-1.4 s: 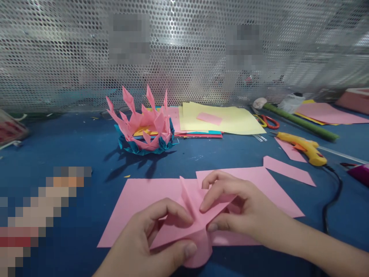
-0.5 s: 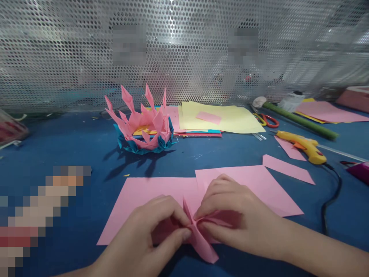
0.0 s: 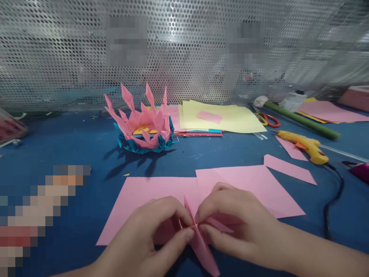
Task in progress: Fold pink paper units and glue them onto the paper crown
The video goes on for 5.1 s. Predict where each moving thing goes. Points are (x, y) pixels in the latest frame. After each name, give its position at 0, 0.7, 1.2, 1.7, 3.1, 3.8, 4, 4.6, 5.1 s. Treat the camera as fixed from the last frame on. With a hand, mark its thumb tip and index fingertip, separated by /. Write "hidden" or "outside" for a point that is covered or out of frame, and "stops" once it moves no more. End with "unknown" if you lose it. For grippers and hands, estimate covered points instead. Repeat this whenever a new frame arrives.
folded pink paper unit: (197, 231) (197, 233) (195, 232) (192, 230) (193, 222) (192, 230) (199, 243) (194, 220) (185, 214)
left hand: (190, 227)/(189, 237) (193, 224)/(190, 241) (182, 226)/(186, 233) (181, 228)/(183, 246) (195, 215)/(184, 252) (189, 238)/(187, 261) (185, 243)/(189, 259) (197, 223)/(191, 260) (204, 220)/(194, 243)
right hand: (203, 227)/(199, 231) (198, 227)/(201, 231) (196, 226)/(200, 234) (196, 235)/(195, 231) (192, 232)/(203, 231) (195, 235)/(192, 233) (195, 233)/(196, 244) (198, 216)/(184, 193) (200, 217)/(190, 221)

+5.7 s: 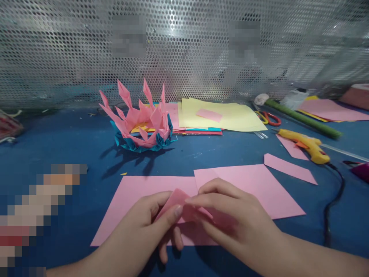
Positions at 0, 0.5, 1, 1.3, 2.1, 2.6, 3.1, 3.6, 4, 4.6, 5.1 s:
folded pink paper unit: (181, 205) (180, 207) (182, 211) (176, 206) (177, 207) (179, 208) (182, 216) (184, 220) (185, 221) (186, 225) (187, 230)
left hand: (194, 201)/(189, 222) (190, 192)/(187, 227) (197, 207)/(188, 229) (199, 220)/(185, 221) (199, 217)/(185, 217) (196, 220)/(185, 225) (198, 229)/(190, 237) (198, 229)/(195, 247) (197, 235)/(194, 259) (198, 243)/(194, 260) (197, 244)/outside
right hand: (201, 212)/(187, 207) (214, 219)/(184, 224) (204, 224)/(181, 224) (211, 223)/(183, 231) (212, 222)/(184, 223) (196, 217)/(192, 221) (189, 220)/(200, 223) (187, 217)/(205, 222) (191, 212)/(205, 235) (191, 216)/(210, 233) (191, 220)/(215, 244)

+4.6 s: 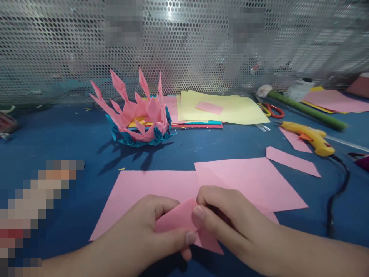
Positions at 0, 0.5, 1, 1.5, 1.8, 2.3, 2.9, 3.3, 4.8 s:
folded pink paper unit: (186, 220) (186, 225) (189, 243) (186, 212) (189, 199) (188, 209) (187, 203) (185, 204) (183, 203)
left hand: (197, 237)/(194, 254) (197, 238)/(196, 271) (205, 263)/(198, 262) (193, 208)/(181, 224) (197, 205)/(192, 229) (198, 225)/(196, 243) (195, 218)/(186, 232) (193, 221)/(190, 227) (199, 203)/(187, 221)
right hand: (191, 210)/(210, 228) (190, 215)/(215, 239) (189, 228)/(215, 252) (187, 225)/(200, 226) (185, 224)/(196, 207) (192, 212)/(206, 224) (204, 193)/(213, 182) (207, 196)/(214, 212) (190, 203)/(191, 197)

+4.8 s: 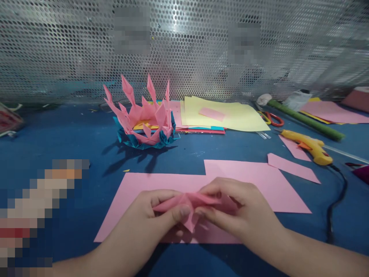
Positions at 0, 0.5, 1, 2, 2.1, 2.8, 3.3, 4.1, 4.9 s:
folded pink paper unit: (190, 206) (190, 208) (192, 218) (196, 215) (197, 215) (192, 219) (193, 223) (190, 218) (186, 198)
left hand: (207, 206)/(193, 224) (198, 197)/(185, 224) (189, 199)/(172, 223) (205, 211)/(199, 231) (205, 212)/(199, 232) (203, 207)/(193, 231) (200, 218)/(191, 227) (203, 239)/(192, 225) (202, 221)/(196, 224)
right hand: (196, 206)/(197, 200) (212, 217)/(191, 206) (210, 216)/(196, 216) (201, 208)/(193, 203) (200, 208)/(194, 203) (203, 220)/(196, 218) (198, 225)/(188, 205) (197, 220)/(181, 201) (204, 205)/(194, 194)

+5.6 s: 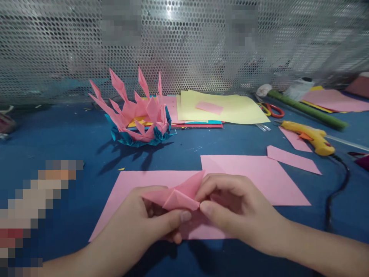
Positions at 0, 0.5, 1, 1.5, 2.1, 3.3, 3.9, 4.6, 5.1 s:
folded pink paper unit: (180, 197) (181, 200) (183, 208) (184, 215) (191, 217) (188, 222) (188, 215) (186, 217) (189, 215)
left hand: (192, 218)/(194, 224) (193, 217)/(186, 230) (196, 232)/(193, 234) (197, 246)/(192, 243) (201, 224)/(195, 231) (195, 232)/(184, 233) (195, 213)/(182, 229) (194, 232)/(184, 236) (198, 214)/(185, 233)
right hand: (196, 210)/(198, 212) (192, 209)/(205, 218) (191, 214)/(212, 237) (190, 218)/(220, 235) (192, 205)/(209, 221) (193, 222)/(202, 237) (187, 234)/(196, 231) (188, 210)/(214, 231) (192, 216)/(200, 242)

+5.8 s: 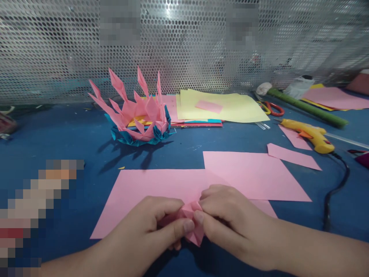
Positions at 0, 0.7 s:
left hand: (197, 221)/(192, 247) (189, 204)/(168, 228)
right hand: (194, 216)/(207, 247) (190, 214)/(222, 225)

